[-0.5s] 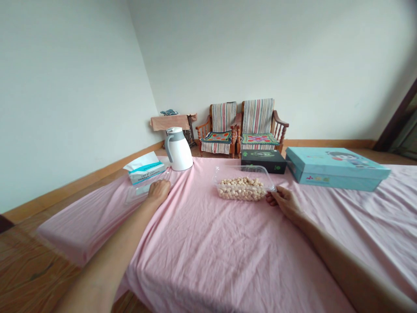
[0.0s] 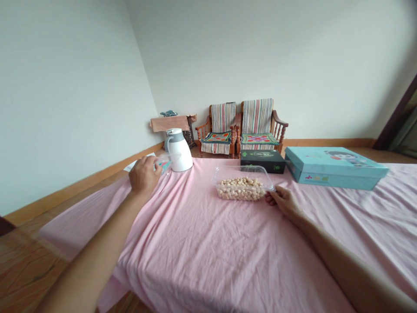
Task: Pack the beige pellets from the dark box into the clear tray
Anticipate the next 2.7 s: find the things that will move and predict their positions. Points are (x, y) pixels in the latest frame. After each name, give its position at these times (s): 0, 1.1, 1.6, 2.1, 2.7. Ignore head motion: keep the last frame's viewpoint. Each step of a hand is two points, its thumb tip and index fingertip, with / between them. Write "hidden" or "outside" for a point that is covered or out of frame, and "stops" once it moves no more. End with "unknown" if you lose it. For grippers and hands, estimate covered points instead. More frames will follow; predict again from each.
clear plastic lid with cartoon label: (160, 165) (240, 173) stops
left hand: (156, 165)/(158, 161) (211, 172)/(212, 168) (218, 173)/(217, 167) (219, 172)/(219, 162) (218, 177)/(219, 167)
right hand: (266, 190)/(270, 197) (266, 168)/(268, 171) (266, 169)/(267, 174) (260, 172)/(261, 172) (266, 177)/(264, 179)

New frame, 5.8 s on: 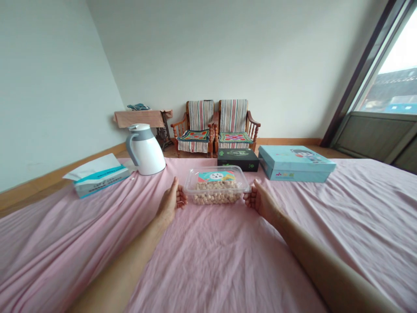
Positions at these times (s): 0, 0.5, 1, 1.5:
clear plastic lid with cartoon label: (216, 180) (217, 180) (184, 162) (193, 156)
clear tray of beige pellets: (216, 192) (217, 192) (185, 171) (193, 166)
left hand: (178, 178)/(183, 191) (193, 187)/(193, 189) (165, 171)/(164, 170) (181, 161)/(179, 166)
right hand: (255, 180)/(248, 194) (251, 184)/(247, 196) (247, 187)/(244, 197) (244, 188)/(243, 198)

